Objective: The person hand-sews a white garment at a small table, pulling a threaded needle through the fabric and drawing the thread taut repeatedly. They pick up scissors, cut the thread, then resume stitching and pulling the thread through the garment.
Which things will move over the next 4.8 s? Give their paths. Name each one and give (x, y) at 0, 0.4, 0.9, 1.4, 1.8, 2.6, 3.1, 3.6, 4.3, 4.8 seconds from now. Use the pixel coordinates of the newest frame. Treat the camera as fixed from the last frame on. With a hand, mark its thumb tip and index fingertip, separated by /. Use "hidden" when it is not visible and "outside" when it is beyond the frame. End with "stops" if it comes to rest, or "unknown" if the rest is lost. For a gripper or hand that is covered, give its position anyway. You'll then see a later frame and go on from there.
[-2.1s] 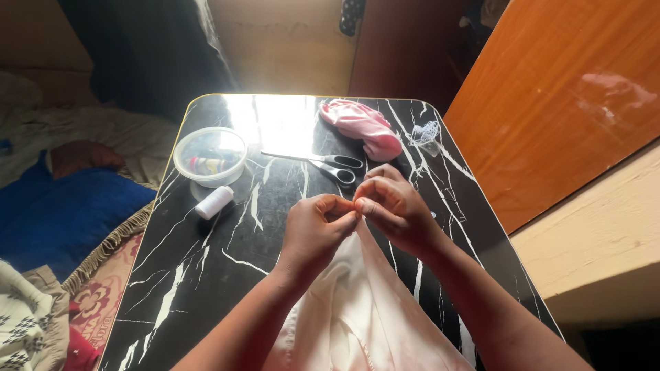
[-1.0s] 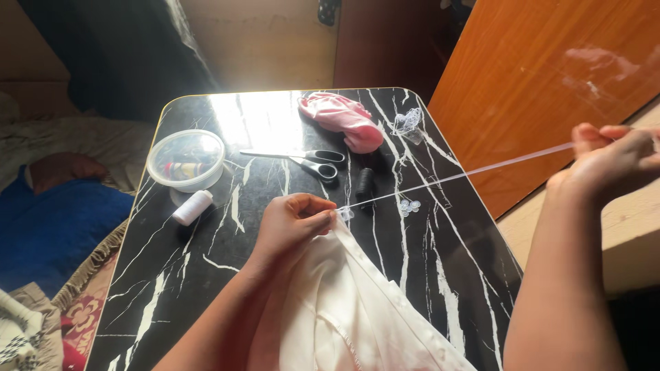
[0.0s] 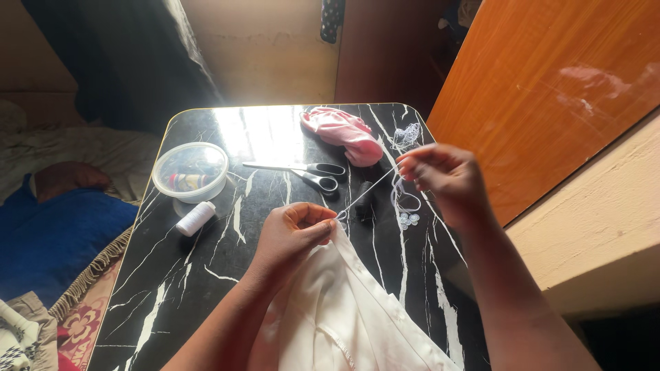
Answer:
white garment: (342, 314) (344, 313) (351, 320) (357, 323) (354, 322) (347, 321) (349, 324) (338, 319) (333, 324) (334, 330)
black-handled scissors: (301, 170) (301, 170) (301, 170) (301, 170) (301, 170) (301, 170) (301, 170) (303, 173) (392, 251) (383, 266)
needle with white thread: (394, 175) (430, 169) (408, 175) (388, 194) (407, 176) (394, 227) (390, 238) (393, 215) stops
left hand: (332, 223)/(335, 218) (336, 228)/(338, 220) (335, 237)/(335, 231) (341, 247)/(338, 244) (340, 242)/(335, 239) (334, 241)/(334, 235) (337, 235)/(332, 232) (316, 215)/(317, 217) (310, 209)/(310, 211) (313, 209)/(313, 209)
right hand: (412, 163)/(405, 160) (485, 124)/(480, 122) (477, 142)/(465, 147) (459, 166)/(454, 164) (466, 139)/(459, 135) (399, 201)/(390, 197) (377, 185)/(378, 180) (326, 187)/(335, 176) (415, 305)/(429, 272) (401, 323)/(422, 288)

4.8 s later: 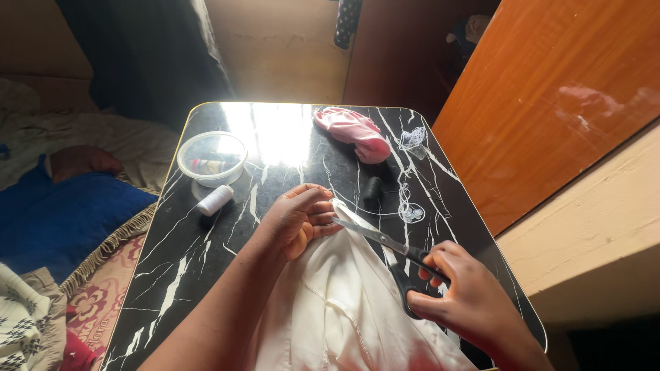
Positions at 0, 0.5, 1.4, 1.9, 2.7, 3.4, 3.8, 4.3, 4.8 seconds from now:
black-handled scissors: (392, 244) (395, 243) (384, 225) (383, 224) (433, 249) (354, 153) (327, 149) (318, 150) (326, 148)
right hand: (405, 297)/(425, 270) (411, 297)/(429, 278) (387, 270)/(409, 247) (387, 274)/(409, 239) (472, 305)/(477, 280) (368, 172)/(372, 163) (350, 163)/(328, 123) (329, 166)/(339, 159) (333, 204)/(335, 207)

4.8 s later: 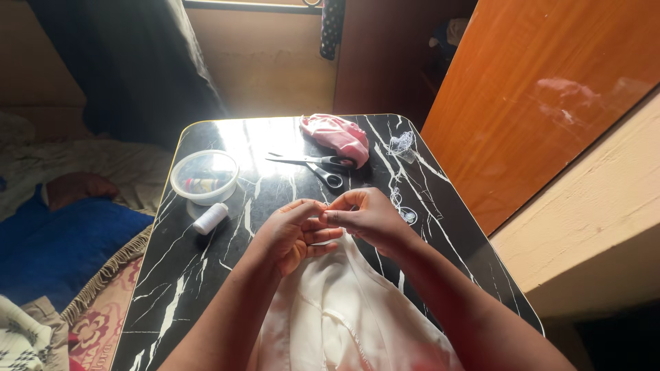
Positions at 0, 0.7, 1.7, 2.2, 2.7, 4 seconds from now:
needle with white thread: (397, 199) (363, 221) (388, 195) (390, 186) stops
left hand: (320, 208)/(324, 208) (338, 217)/(341, 191) (330, 228)/(332, 221) (329, 219)/(333, 220) (334, 223)/(335, 224) (343, 233)/(344, 218)
right hand: (324, 216)/(327, 218) (355, 207)/(357, 207) (385, 185)/(397, 180) (351, 222)/(345, 223) (354, 217)/(348, 216) (359, 222)/(348, 212)

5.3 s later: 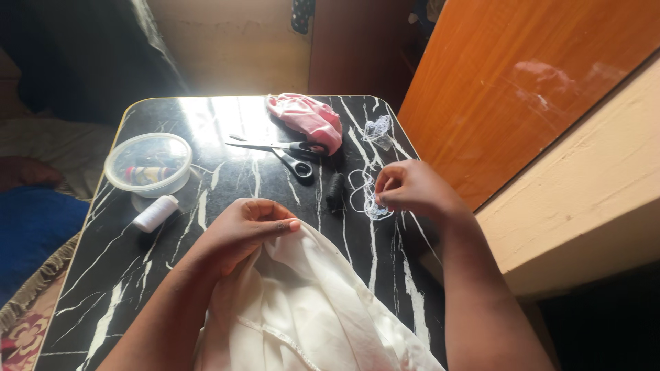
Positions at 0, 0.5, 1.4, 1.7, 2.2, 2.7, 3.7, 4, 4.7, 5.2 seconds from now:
white garment: (304, 309) (293, 312) (290, 316) (294, 317) (295, 312) (299, 310) (299, 310) stops
left hand: (295, 224)/(297, 225) (291, 236)/(298, 222) (287, 225)/(291, 206) (293, 231)/(292, 206) (287, 223)/(278, 183) (287, 221)/(295, 202) (290, 216)/(295, 217) (298, 221)/(300, 223) (300, 223)/(298, 218) (298, 218)/(294, 212)
right hand: (376, 201)/(376, 197) (317, 213)/(317, 212) (297, 228)/(297, 226) (296, 227)/(299, 219) (298, 228)/(292, 217) (307, 224)/(307, 224) (311, 220)/(311, 220) (312, 222)/(312, 221) (307, 224)/(312, 223) (329, 201)/(330, 199)

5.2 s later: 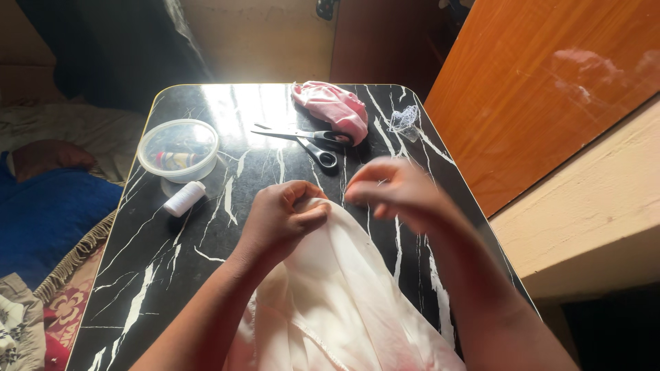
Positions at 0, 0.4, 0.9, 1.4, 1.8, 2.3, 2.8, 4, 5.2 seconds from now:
needle with white thread: (386, 174) (386, 174) (385, 183) (395, 181) (394, 184) (387, 188) (366, 194) (360, 201) (362, 202)
left hand: (326, 209)/(321, 203) (323, 212)/(320, 201) (322, 214)/(320, 204) (321, 213)/(319, 205) (323, 212)/(320, 203) (323, 208)/(319, 197) (324, 204)/(320, 196) (326, 208)/(329, 193) (328, 203)/(336, 196)
right hand: (356, 193)/(357, 191) (405, 171)/(408, 164) (386, 180)/(384, 178) (395, 169)/(395, 162) (399, 158)/(397, 158) (374, 180)/(359, 165) (345, 196)/(342, 193) (348, 203)/(341, 198) (350, 204)/(341, 197)

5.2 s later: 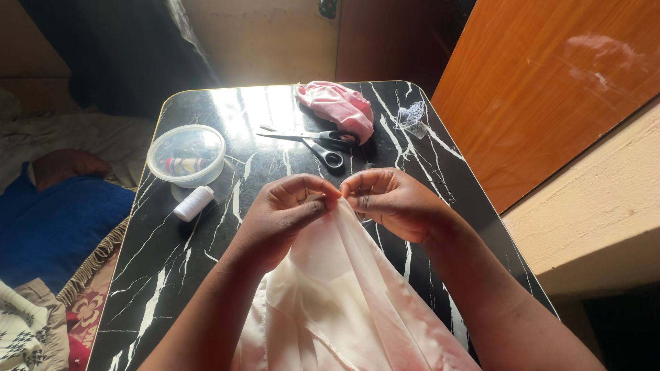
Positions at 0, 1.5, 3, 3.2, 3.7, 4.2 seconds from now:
left hand: (330, 201)/(337, 195) (334, 203)/(337, 197) (327, 211)/(327, 186) (323, 210)/(328, 200) (315, 195)/(331, 201) (329, 204)/(325, 198)

